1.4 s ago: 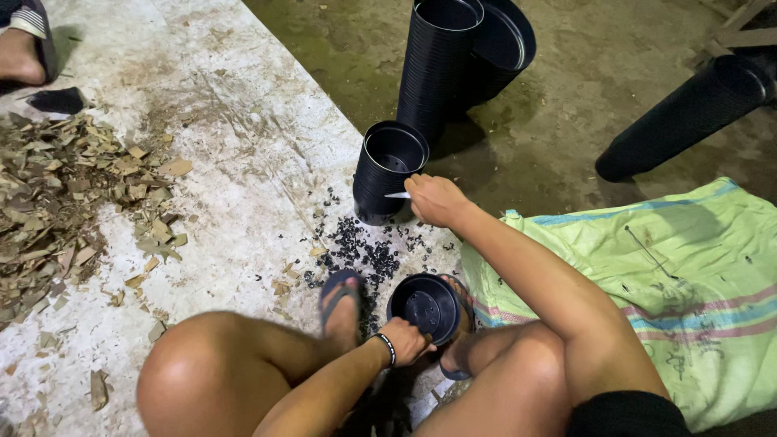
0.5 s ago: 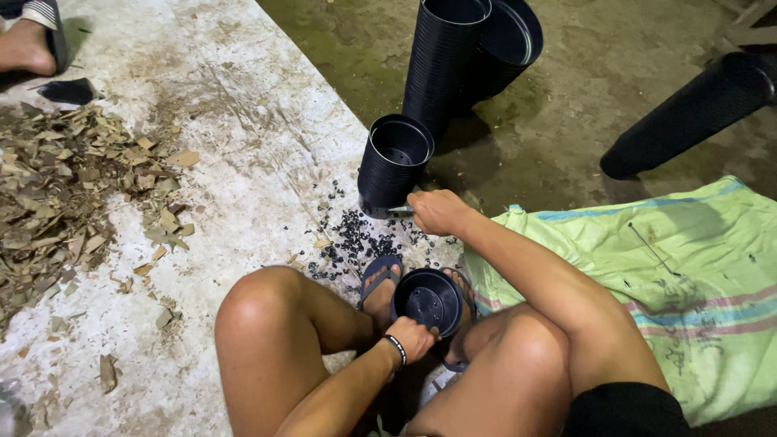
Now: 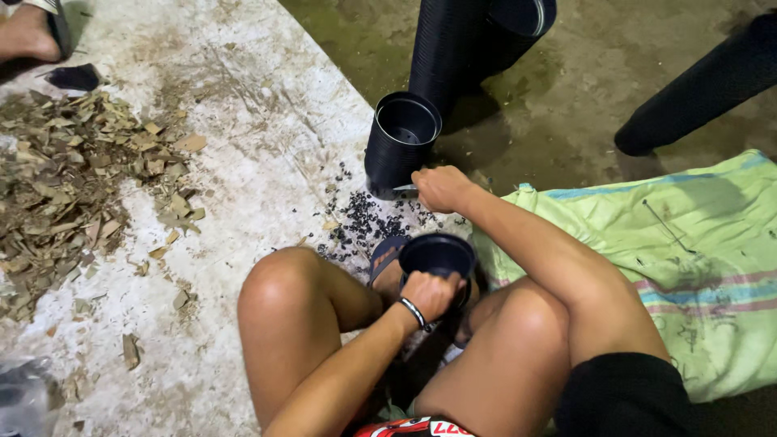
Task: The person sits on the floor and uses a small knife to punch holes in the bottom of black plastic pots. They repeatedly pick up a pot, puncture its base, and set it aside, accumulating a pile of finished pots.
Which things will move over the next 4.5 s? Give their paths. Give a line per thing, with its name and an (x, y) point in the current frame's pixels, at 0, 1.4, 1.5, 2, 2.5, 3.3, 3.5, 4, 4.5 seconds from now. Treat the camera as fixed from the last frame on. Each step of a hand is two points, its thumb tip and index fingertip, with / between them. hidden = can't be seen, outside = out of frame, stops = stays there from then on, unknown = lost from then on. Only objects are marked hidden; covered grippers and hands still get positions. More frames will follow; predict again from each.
small knife: (412, 188) (412, 124) (416, 126) (424, 136) (391, 157) (381, 165) (376, 173) (373, 168) (367, 161)
black plastic pot: (437, 266) (379, 144) (377, 152) (366, 161) (367, 176) (364, 183) (341, 165) (342, 144) (334, 123)
left hand: (459, 287)/(448, 286) (377, 194)/(358, 99) (377, 196)/(358, 106) (368, 198)/(350, 117) (362, 215)/(366, 134) (363, 217)/(364, 137) (346, 206)/(359, 133) (349, 193)/(359, 114) (345, 167)/(352, 102)
right hand: (422, 194)/(424, 186) (383, 178)/(397, 102) (386, 165)/(402, 104) (417, 146)/(418, 143) (387, 161)/(406, 158) (376, 170)/(401, 167) (371, 174)/(396, 179) (373, 170)/(385, 195) (367, 157)/(374, 171)

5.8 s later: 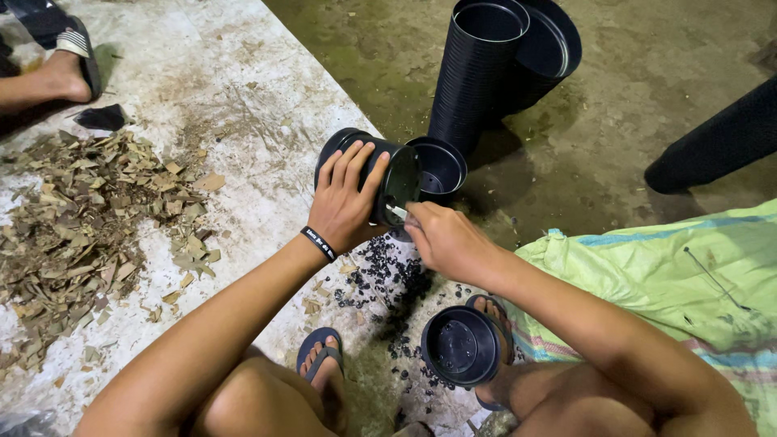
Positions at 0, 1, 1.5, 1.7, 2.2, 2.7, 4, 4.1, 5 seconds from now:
small knife: (407, 216) (420, 225) (426, 221) (422, 223) (452, 215) (446, 213) (429, 219) (426, 222) (430, 207)
black plastic pot: (370, 180) (377, 214) (393, 219) (400, 226) (390, 223) (392, 233) (381, 226) (379, 225) (373, 197)
left hand: (386, 226)/(386, 153) (381, 259)/(386, 180) (389, 263)/(385, 178) (399, 270)/(396, 183) (386, 263)/(379, 180) (384, 273)/(389, 190) (373, 274)/(406, 206) (371, 268)/(408, 209) (374, 246)/(398, 191)
right hand: (406, 227)/(405, 207) (422, 226)/(427, 246) (421, 236)/(428, 228) (404, 240)/(414, 230) (446, 230)/(456, 223) (450, 222)/(451, 212) (428, 223)/(440, 235) (422, 224)/(438, 243) (435, 205)/(433, 213)

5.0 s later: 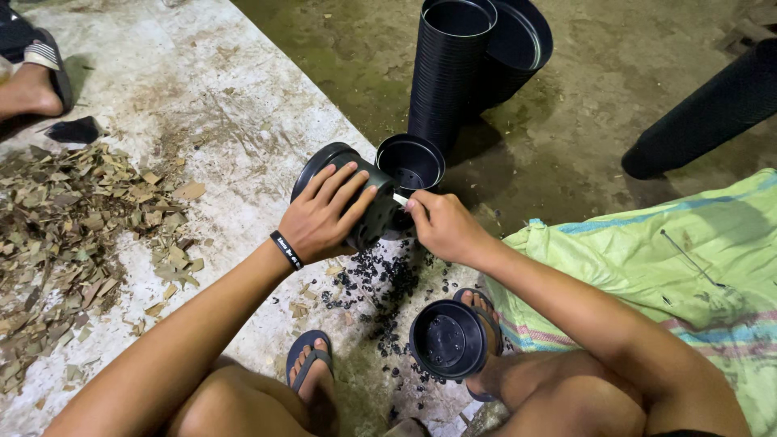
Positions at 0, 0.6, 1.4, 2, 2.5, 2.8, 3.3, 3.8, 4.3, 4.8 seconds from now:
small knife: (407, 203) (404, 211) (413, 212) (397, 228) (405, 225) (401, 222) (397, 222) (399, 220) (409, 217) (428, 188)
black plastic pot: (348, 195) (351, 201) (351, 205) (363, 212) (354, 193) (348, 189) (342, 183) (346, 183) (334, 182) (354, 188)
left hand: (352, 244)/(372, 188) (356, 231)/(376, 201) (361, 243)/(333, 160) (368, 252)/(352, 172) (351, 247)/(381, 183) (355, 246)/(359, 166) (355, 238)/(356, 167) (360, 234)/(356, 168) (353, 231)/(323, 151) (367, 231)/(322, 146)
right hand: (410, 201)/(410, 209) (406, 207)/(411, 227) (421, 221)/(421, 210) (404, 235)/(402, 214) (406, 222)/(413, 246) (404, 215)/(404, 234) (394, 214)/(391, 224) (404, 225)/(417, 225) (415, 212)/(415, 239) (419, 199)/(422, 206)

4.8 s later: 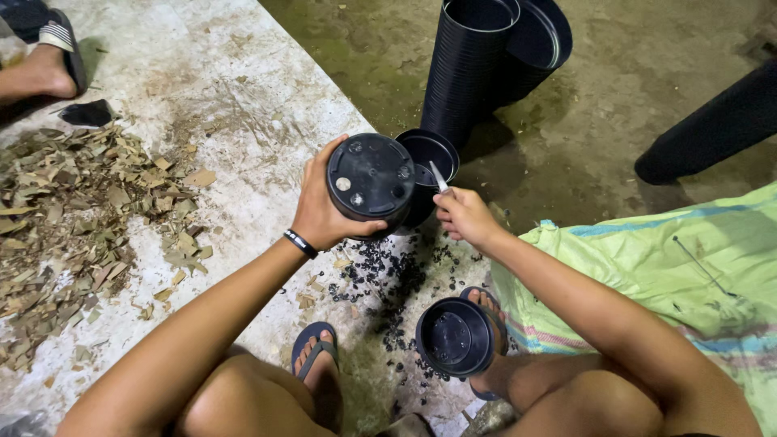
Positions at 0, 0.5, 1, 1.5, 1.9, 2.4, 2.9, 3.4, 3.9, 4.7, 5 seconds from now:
small knife: (443, 186) (472, 121) (424, 155) (438, 226) (451, 230) (436, 234) (436, 234) (432, 239) (515, 158) (523, 185) (540, 184)
black plastic pot: (370, 183) (403, 146) (435, 151) stops
black plastic pot: (455, 336) (455, 336) (464, 333) (461, 329) (463, 339) (463, 336) (463, 337) (470, 334) (454, 199) (493, 205) (499, 220)
left hand: (382, 227)/(339, 140) (390, 205)/(330, 142) (431, 373)/(451, 351) (470, 372)/(460, 359) (473, 381)/(446, 379) (477, 372)/(460, 374) (466, 376)/(468, 376) (487, 339)/(477, 342) (393, 159)/(405, 178) (472, 263)/(465, 162) (474, 278)/(475, 177)
right hand: (434, 196)/(436, 203) (442, 141)/(457, 136) (430, 168)/(433, 161) (454, 238)/(452, 228) (465, 245)/(464, 235) (450, 248)/(450, 237) (450, 248)/(448, 237) (445, 248)/(445, 240) (481, 214)/(492, 160) (521, 193)/(512, 169) (530, 187)/(527, 196)

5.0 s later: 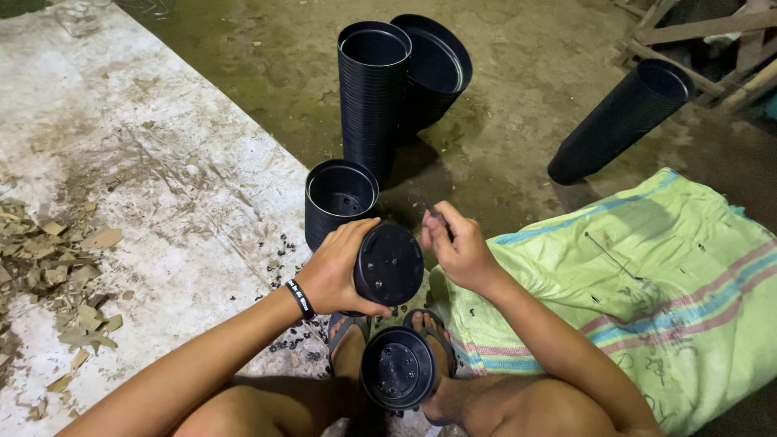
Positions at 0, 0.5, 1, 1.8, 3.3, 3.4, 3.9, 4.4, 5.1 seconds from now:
small knife: (437, 216) (421, 239) (405, 244) (393, 247) (385, 240) (389, 244) (403, 241) (393, 230) (423, 223)
black plastic pot: (386, 265) (382, 271) (380, 280) (335, 241) (341, 237) (341, 236) (344, 241) (374, 265) (370, 228)
left hand: (388, 317)/(376, 216) (379, 320)/(375, 219) (378, 328)/(381, 229) (345, 300)/(381, 237) (356, 276)/(368, 222) (355, 278)/(369, 223) (361, 283)/(338, 199) (370, 308)/(369, 220) (369, 275)/(337, 194)
right hand: (428, 221)/(428, 229) (425, 245)/(438, 241) (406, 251)/(418, 237) (391, 248)/(409, 275) (386, 239)/(389, 263) (394, 238)/(394, 262) (408, 241)/(405, 253) (382, 248)/(391, 241) (406, 228)/(400, 213)

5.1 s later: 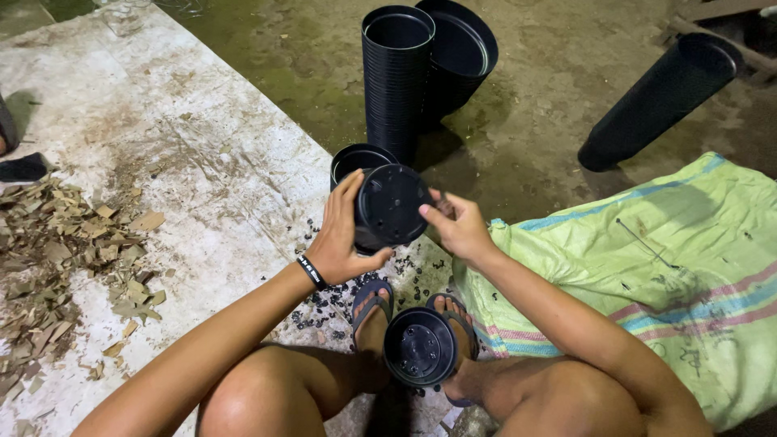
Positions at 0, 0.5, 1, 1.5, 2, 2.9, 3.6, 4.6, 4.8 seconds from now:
small knife: (443, 204) (437, 206) (438, 198) (442, 204) (436, 196) (417, 221) (405, 227) (400, 218) (394, 216)
black plastic pot: (390, 209) (398, 241) (395, 229) (398, 232) (388, 231) (386, 243) (378, 249) (360, 228) (355, 225)
left hand: (389, 254)/(358, 174) (393, 296)/(382, 181) (394, 277)/(379, 183) (390, 281)/(374, 179) (388, 279)/(374, 182) (385, 287)/(380, 192) (382, 294)/(389, 206) (376, 279)/(367, 191) (373, 271)/(368, 190)
right hand: (425, 209)/(420, 195) (419, 216)/(406, 192) (420, 214)/(420, 190) (423, 209)/(413, 197) (426, 205)/(420, 191) (419, 231)/(419, 215) (408, 234)/(409, 207) (401, 224)/(400, 218) (399, 227)/(402, 214)

